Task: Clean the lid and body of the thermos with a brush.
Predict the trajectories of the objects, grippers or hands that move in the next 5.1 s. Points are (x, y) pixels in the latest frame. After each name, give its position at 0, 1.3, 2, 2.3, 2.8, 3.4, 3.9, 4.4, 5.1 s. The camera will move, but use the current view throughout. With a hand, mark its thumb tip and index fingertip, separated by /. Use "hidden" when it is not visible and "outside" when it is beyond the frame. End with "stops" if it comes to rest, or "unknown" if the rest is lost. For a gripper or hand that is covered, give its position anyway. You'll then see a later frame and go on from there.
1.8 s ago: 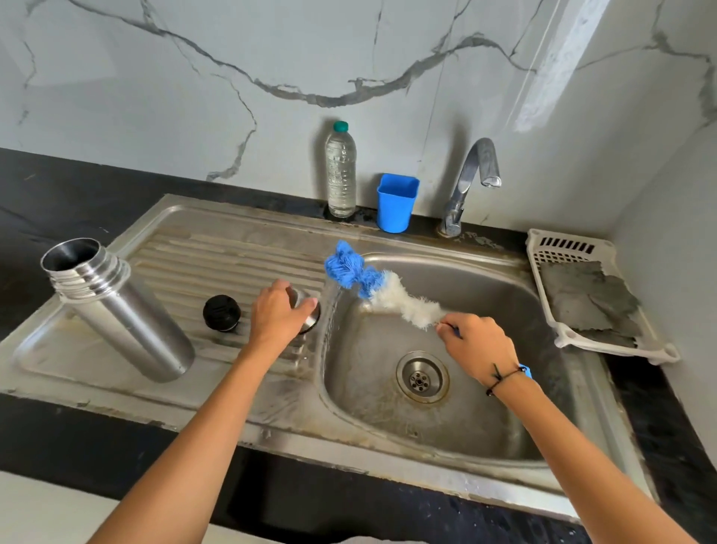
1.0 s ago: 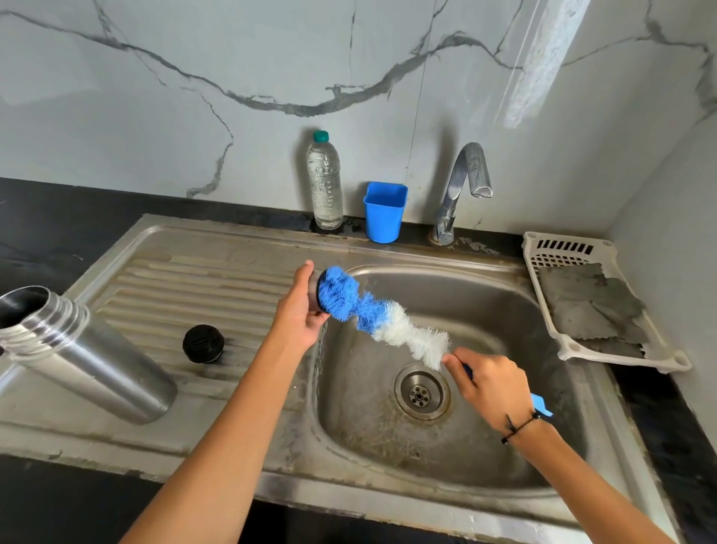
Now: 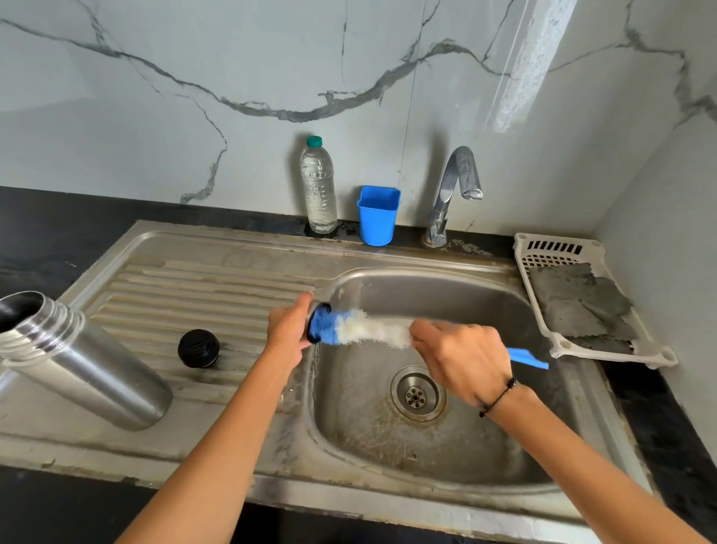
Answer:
blue and white bottle brush: (392, 332) (403, 337) (400, 338) (378, 338) (374, 339) (377, 332) (388, 335) (401, 333) (378, 327)
steel thermos cup lid: (313, 322) (318, 315) (318, 315) (309, 293) (296, 303) (303, 296) (298, 306) (272, 297) (305, 304)
left hand: (313, 296)/(316, 308) (313, 288)/(317, 302) (312, 299)/(313, 302) (302, 276)/(300, 291) (287, 275)/(298, 283) (298, 274)/(310, 281) (307, 286)/(304, 297) (272, 286)/(279, 294) (301, 277)/(318, 283)
right hand: (423, 343)/(426, 342) (437, 340)/(438, 351) (436, 353)/(436, 358) (412, 364)/(409, 372) (408, 357)/(413, 369) (407, 349)/(412, 372) (415, 347)/(422, 356) (437, 343)/(432, 331) (421, 356)/(395, 321)

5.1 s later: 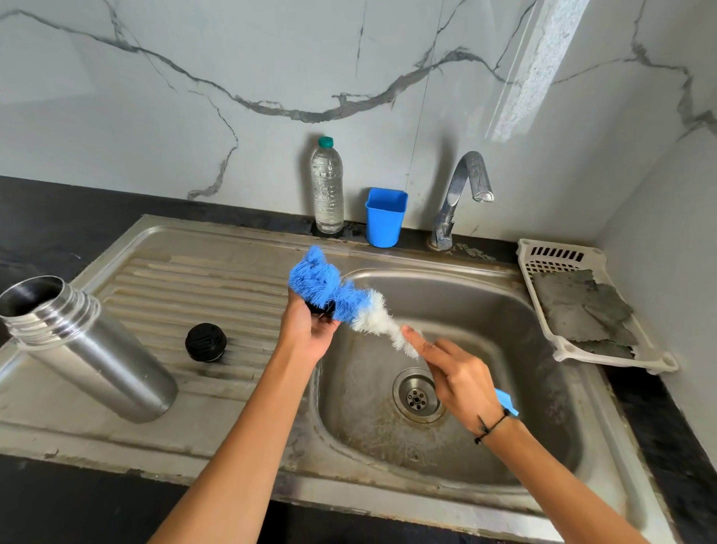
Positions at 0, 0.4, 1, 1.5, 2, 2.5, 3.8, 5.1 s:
blue and white bottle brush: (388, 325) (394, 325) (399, 318) (397, 332) (396, 337) (394, 336) (406, 332) (407, 332)
left hand: (312, 274)/(328, 280) (299, 281)/(329, 280) (303, 283)/(333, 289) (300, 271)/(330, 283) (291, 278)/(328, 277) (295, 274)/(329, 291) (301, 289)/(330, 293) (324, 315)/(324, 266)
right hand: (429, 355)/(406, 319) (437, 359)/(415, 321) (437, 362)/(418, 319) (440, 371)/(416, 331) (440, 378)/(413, 333) (439, 376)/(413, 334) (449, 378)/(428, 336) (449, 368)/(428, 334)

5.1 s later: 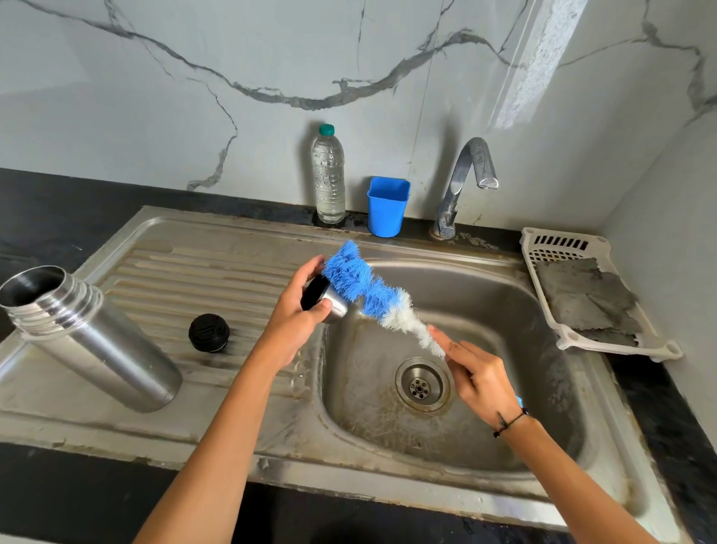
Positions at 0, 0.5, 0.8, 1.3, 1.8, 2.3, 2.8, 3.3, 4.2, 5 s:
blue and white bottle brush: (410, 321) (392, 340) (398, 329) (383, 333) (368, 338) (363, 330) (417, 219) (402, 180) (422, 172) (358, 325)
steel thermos cup lid: (325, 297) (297, 297) (301, 298) (277, 319) (290, 329) (285, 329) stops
left hand: (327, 304)/(326, 255) (281, 292)/(299, 281) (285, 296)/(308, 286) (294, 318)/(268, 307) (311, 338)/(276, 318) (308, 330)/(253, 294) (366, 282)/(346, 254) (368, 273)/(356, 249) (363, 279)/(352, 257) (233, 336)/(251, 318)
right hand: (452, 357)/(432, 322) (433, 373)/(410, 337) (440, 372)/(420, 333) (426, 371)/(405, 334) (410, 369)/(390, 337) (403, 359)/(385, 329) (449, 262)/(431, 216) (421, 172)/(420, 177) (452, 173)/(443, 177) (399, 359)/(375, 328)

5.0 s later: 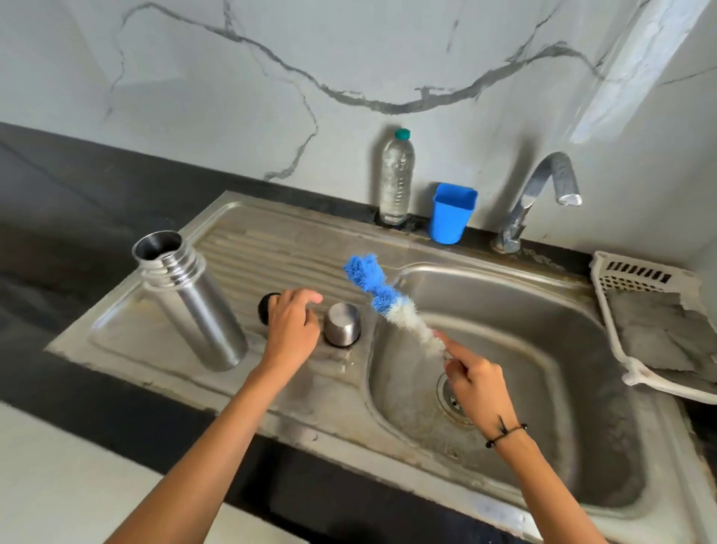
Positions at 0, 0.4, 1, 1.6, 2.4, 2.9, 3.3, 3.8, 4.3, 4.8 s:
blue and white bottle brush: (414, 324) (399, 323) (464, 321) (485, 338) (466, 343) (464, 330) (462, 334) (456, 334) (459, 332) (465, 333)
black thermos stopper: (270, 308) (279, 306) (383, 256) (407, 270) (399, 282) (404, 288) (397, 266) (388, 272) (391, 278) (394, 282)
left hand: (299, 315)/(316, 302) (293, 317)/(279, 289) (377, 233)/(396, 253) (423, 284)/(403, 254) (403, 283)/(401, 264) (400, 272)/(410, 274) (393, 258)/(405, 263) (383, 262)/(402, 260) (388, 262)/(412, 269) (396, 269)/(411, 281)
right hand: (453, 363)/(431, 329) (437, 358)/(417, 329) (498, 368)/(488, 331) (520, 385)/(509, 345) (493, 390)/(475, 378) (492, 379)/(475, 349) (488, 384)/(474, 348) (490, 381)/(473, 341) (490, 384)/(477, 343) (493, 387)/(482, 341)

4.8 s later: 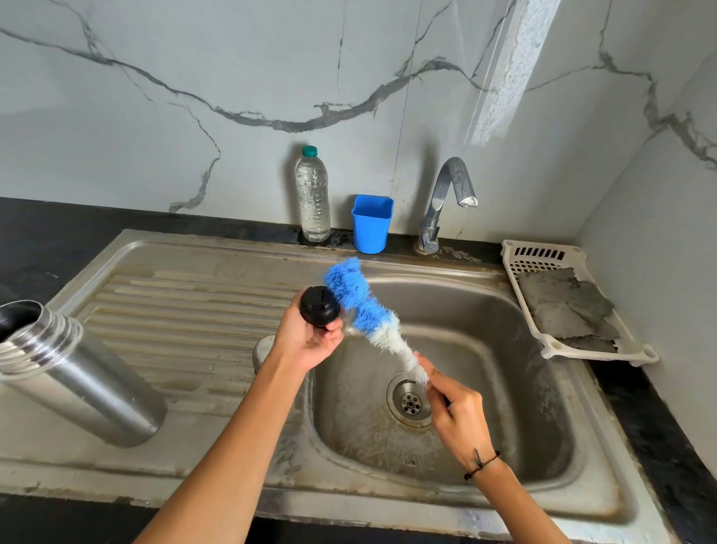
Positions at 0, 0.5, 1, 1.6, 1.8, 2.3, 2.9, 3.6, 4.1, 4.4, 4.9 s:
blue and white bottle brush: (397, 344) (397, 349) (398, 353) (404, 355) (409, 357) (402, 355) (402, 336) (388, 334) (379, 335) (386, 339) (393, 339)
black thermos stopper: (319, 306) (320, 312) (315, 325) (317, 327) (314, 324) (311, 326) (326, 304) (315, 298) (305, 296) (316, 298) (329, 296)
left hand: (319, 292)/(336, 302) (314, 295)/(318, 293) (301, 289)/(314, 296) (296, 276)/(315, 288) (294, 271)/(313, 284) (299, 294)/(314, 310) (335, 282)/(336, 283) (302, 281)/(320, 290) (284, 285)/(303, 290) (294, 285)/(306, 289) (331, 282)/(330, 292)
right hand: (432, 391)/(412, 350) (435, 396)/(419, 352) (440, 393)/(422, 354) (447, 392)/(425, 359) (453, 394)/(432, 360) (446, 390)/(426, 357) (440, 376)/(426, 343) (428, 385)/(407, 346) (421, 386)/(397, 349) (427, 391)/(404, 357) (435, 387)/(412, 353)

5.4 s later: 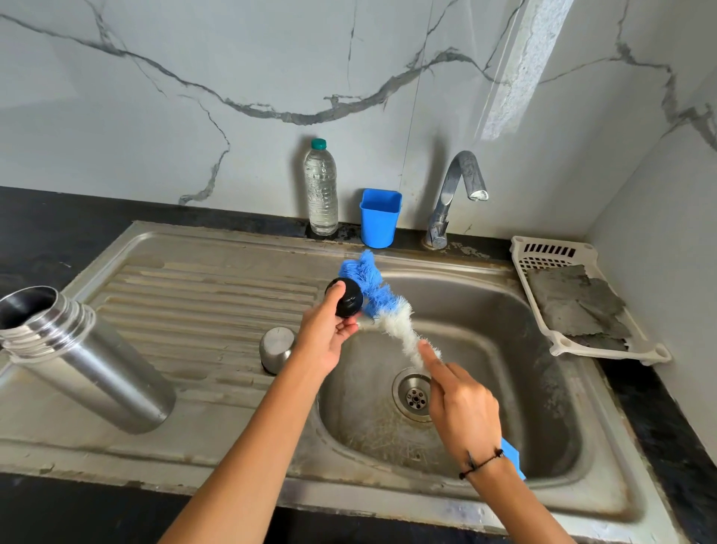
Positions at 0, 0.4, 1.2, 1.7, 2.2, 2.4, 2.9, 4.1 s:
black thermos stopper: (345, 297) (336, 288) (358, 290) (316, 267) (361, 294) (328, 286) (336, 285) (354, 292)
left hand: (345, 288)/(349, 297) (333, 280)/(343, 288) (358, 283)/(359, 289) (309, 255)/(322, 270) (369, 292)/(370, 288) (327, 268)/(330, 278) (334, 270)/(349, 285) (352, 284)/(354, 290)
right hand: (440, 382)/(418, 346) (439, 375)/(416, 340) (444, 370)/(423, 334) (436, 372)/(415, 337) (446, 368)/(426, 334) (448, 382)/(426, 347) (435, 371)/(415, 337) (440, 379)/(420, 340)

